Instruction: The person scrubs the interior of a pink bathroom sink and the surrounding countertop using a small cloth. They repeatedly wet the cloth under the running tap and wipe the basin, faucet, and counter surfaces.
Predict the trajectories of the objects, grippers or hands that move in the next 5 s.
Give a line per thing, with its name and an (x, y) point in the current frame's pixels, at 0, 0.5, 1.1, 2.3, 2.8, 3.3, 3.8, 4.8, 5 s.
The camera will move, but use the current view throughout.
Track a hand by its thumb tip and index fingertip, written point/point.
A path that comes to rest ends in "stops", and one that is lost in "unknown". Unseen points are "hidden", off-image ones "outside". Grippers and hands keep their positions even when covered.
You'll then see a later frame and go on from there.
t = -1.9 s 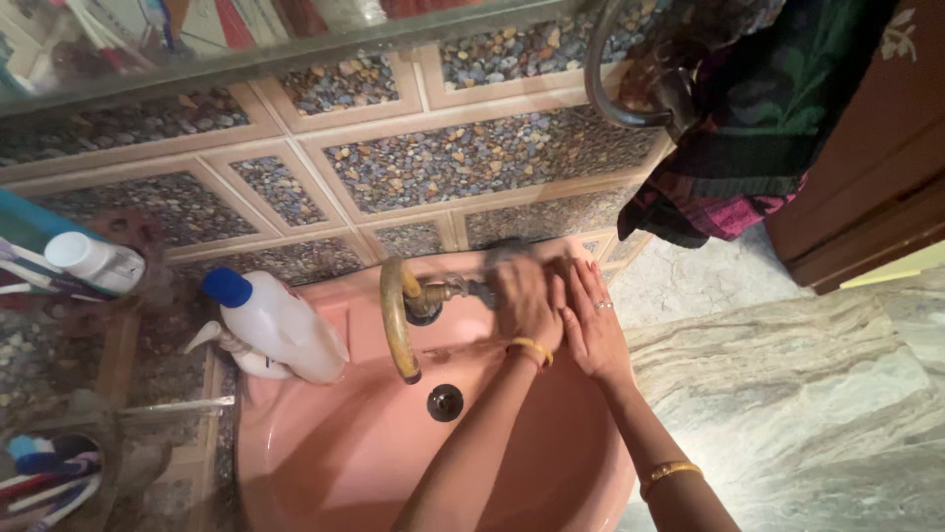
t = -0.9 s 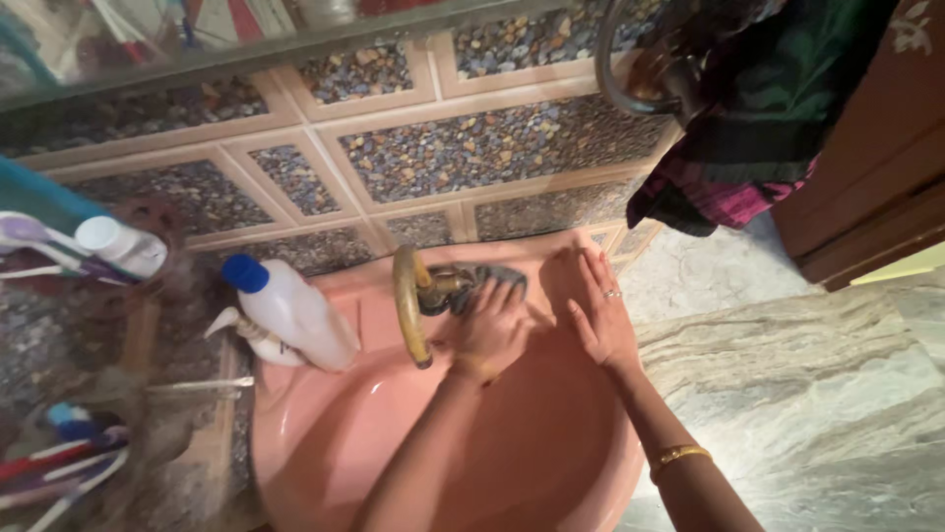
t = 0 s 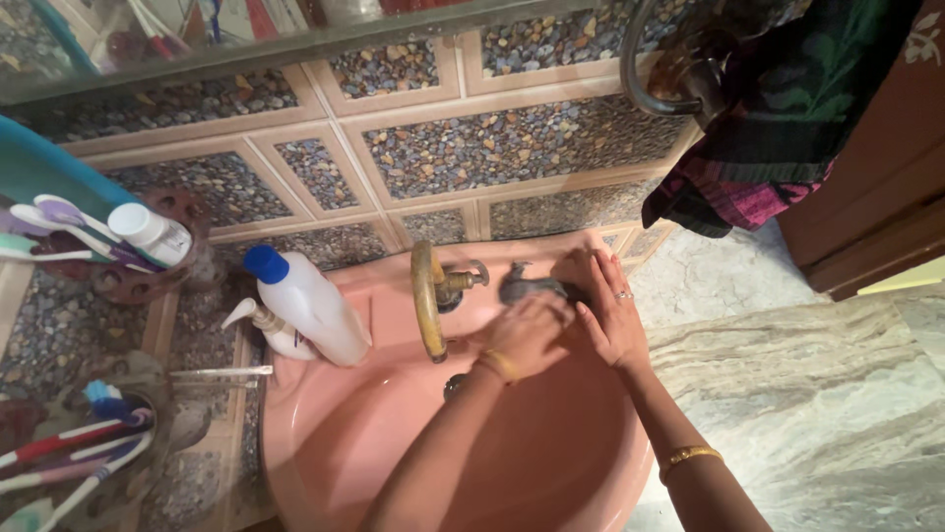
small grey cloth: (534, 290) (536, 282) (537, 298) (586, 245) (484, 282) (553, 250) (535, 272) (525, 338) (523, 329)
left hand: (567, 347)/(564, 322) (591, 320)/(580, 305) (589, 337)/(575, 321) (609, 285)/(612, 252) (517, 324)/(498, 311) (557, 268)/(557, 245) (554, 327)/(547, 287) (514, 333)/(524, 327) (508, 311)/(517, 309)
right hand: (579, 305)/(595, 258) (581, 307)/(595, 257) (586, 305)/(598, 256) (589, 304)/(622, 255) (584, 306)/(613, 254) (585, 301)/(609, 251) (585, 304)/(611, 257) (548, 337)/(545, 314) (552, 326)/(548, 330)

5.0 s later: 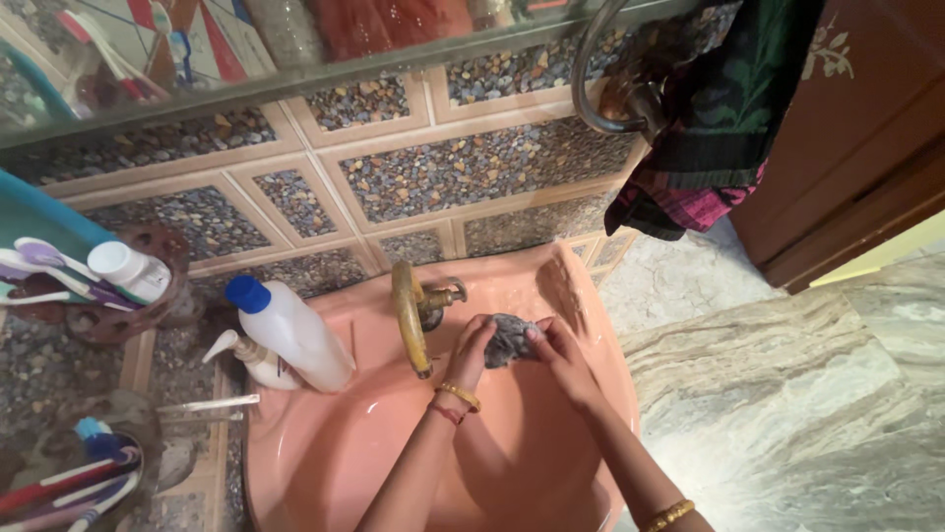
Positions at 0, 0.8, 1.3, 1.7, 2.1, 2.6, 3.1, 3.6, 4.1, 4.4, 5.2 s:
small grey cloth: (508, 340) (498, 315) (486, 315) (492, 301) (575, 305) (569, 302) (570, 293) (602, 373) (588, 356) (602, 399) (596, 377)
left hand: (492, 325)/(500, 322) (464, 333)/(462, 302) (466, 334)/(462, 302) (466, 328)/(464, 306) (506, 337)/(500, 295) (517, 338)/(505, 294) (510, 337)/(503, 293) (511, 337)/(505, 291) (512, 338)/(504, 293) (534, 347)/(516, 302) (537, 382)/(539, 296)
right hand: (535, 333)/(532, 338) (497, 352)/(514, 306) (463, 366)/(479, 325) (474, 334)/(483, 311) (579, 297)/(568, 309) (588, 288)/(589, 289) (550, 290)/(567, 281) (573, 393)/(613, 369) (565, 398)/(594, 351) (581, 428)/(611, 391) (579, 394)/(601, 377)

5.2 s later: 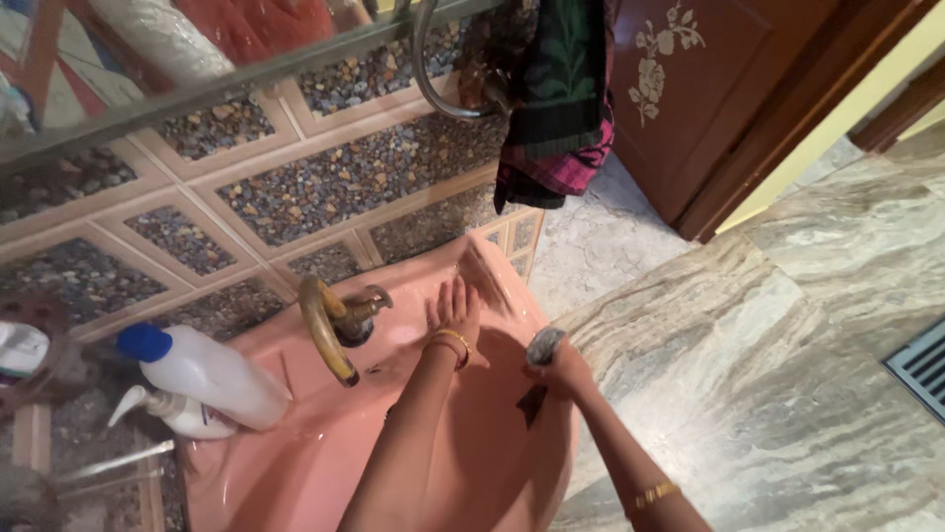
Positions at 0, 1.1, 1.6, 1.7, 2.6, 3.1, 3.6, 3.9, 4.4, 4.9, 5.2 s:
small grey cloth: (542, 350) (514, 312) (548, 356) (544, 365) (550, 346) (566, 381) (558, 442) (544, 369) (522, 506) (544, 499) (542, 507)
left hand: (487, 368)/(471, 286) (489, 350)/(468, 288) (500, 343)/(479, 286) (502, 350)/(481, 295) (569, 341)/(559, 304) (570, 391)/(568, 343) (576, 487)/(581, 443) (568, 368)/(536, 340) (559, 509)/(515, 448) outside/(545, 521) outside
right hand: (530, 370)/(547, 350) (517, 280)/(514, 269) (545, 389)/(545, 361) (535, 398)/(537, 369) (592, 376)/(582, 363) (599, 357)/(581, 334) (580, 334)/(561, 325) (561, 336)/(555, 328) (539, 377)/(526, 353) (546, 367)/(538, 349) (539, 374)/(535, 372)

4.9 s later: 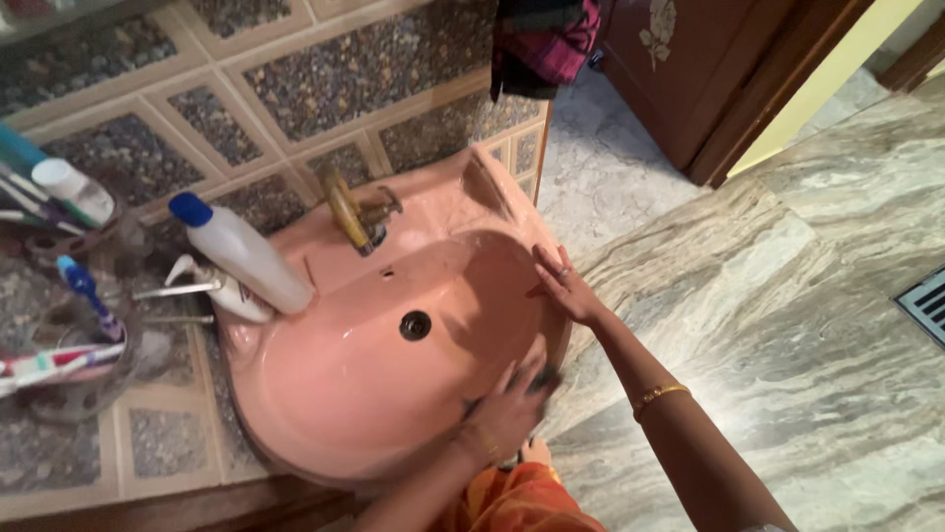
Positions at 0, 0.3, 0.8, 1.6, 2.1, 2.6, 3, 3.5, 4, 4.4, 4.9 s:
small grey cloth: (532, 381) (529, 386) (436, 416) (366, 460) (514, 388) (484, 394) (431, 447) (501, 392) (309, 446) (446, 424) (330, 451)
left hand: (522, 424)/(532, 400) (521, 428)/(508, 418) (452, 413)/(449, 387) (389, 460)/(391, 434) (525, 398)/(514, 370) (497, 379)/(490, 367) (443, 467)/(450, 438) (515, 387)/(502, 386) (363, 434)/(359, 440) (499, 392)/(489, 382) (386, 422)/(384, 412)
right hand: (539, 271)/(532, 259) (532, 278)/(529, 281) (522, 293)/(529, 303) (526, 302)/(527, 298) (527, 310)/(530, 305) (524, 306)/(525, 301) (528, 311)/(529, 303) (526, 311)/(529, 308) (520, 314)/(521, 309) (526, 310)/(529, 308) (527, 303)/(521, 267)

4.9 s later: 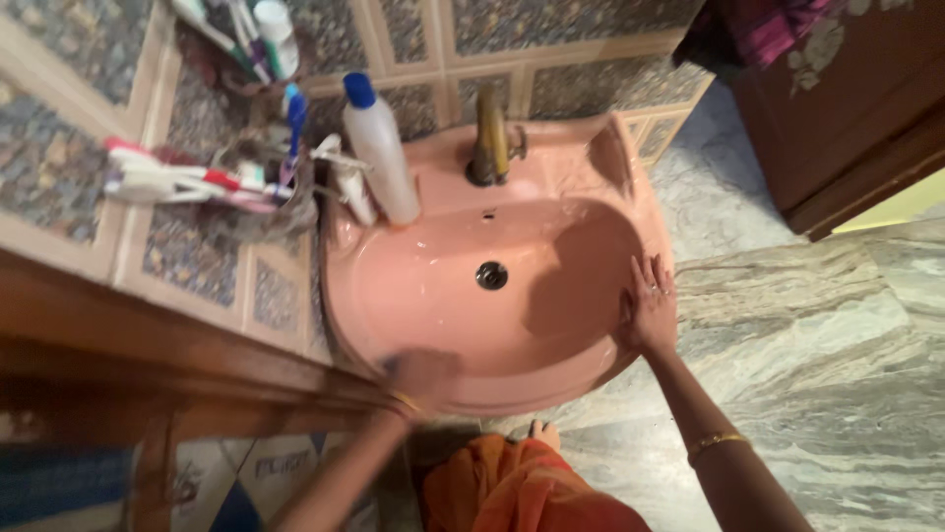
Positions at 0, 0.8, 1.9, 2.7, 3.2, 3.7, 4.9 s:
small grey cloth: (406, 365) (536, 395) (495, 332) (495, 342) (376, 306) (472, 389) (371, 297)
left hand: (463, 357)/(462, 348) (583, 363)/(590, 344) (531, 355)/(522, 329) (515, 340)/(494, 324) (467, 332)/(450, 316) (472, 334)/(460, 322) (412, 318)/(361, 291)
right hand: (624, 292)/(631, 257) (643, 266)/(632, 239) (646, 253)/(631, 238) (640, 256)/(633, 245) (639, 259)/(636, 256) (634, 261)/(635, 258) (510, 295)/(501, 269)

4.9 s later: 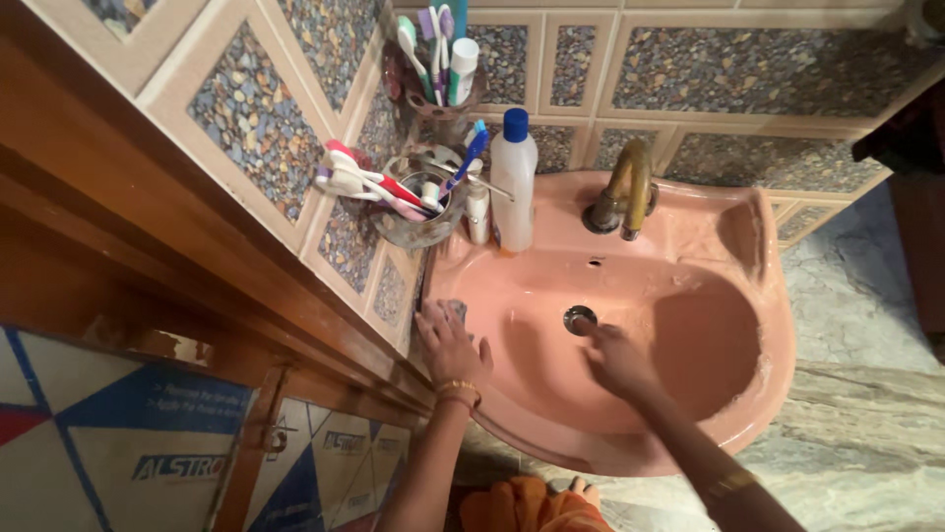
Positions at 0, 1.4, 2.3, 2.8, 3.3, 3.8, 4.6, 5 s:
small grey cloth: (450, 312) (450, 283) (452, 285) (453, 289) (460, 312) (465, 329) (497, 357) (484, 337)
left hand: (482, 343)/(443, 304) (477, 319)/(446, 274) (477, 316)/(444, 273) (476, 321)/(450, 274) (539, 385)/(529, 340) (517, 390)/(507, 345) (535, 391)/(521, 341) (504, 367)/(483, 318)
right hand: (582, 348)/(580, 319) (481, 327)/(482, 291) (524, 334)/(530, 321) (515, 345)/(515, 323) (554, 343)/(527, 310) (600, 346)/(608, 326) (592, 338)/(590, 323) (564, 343)/(551, 315)

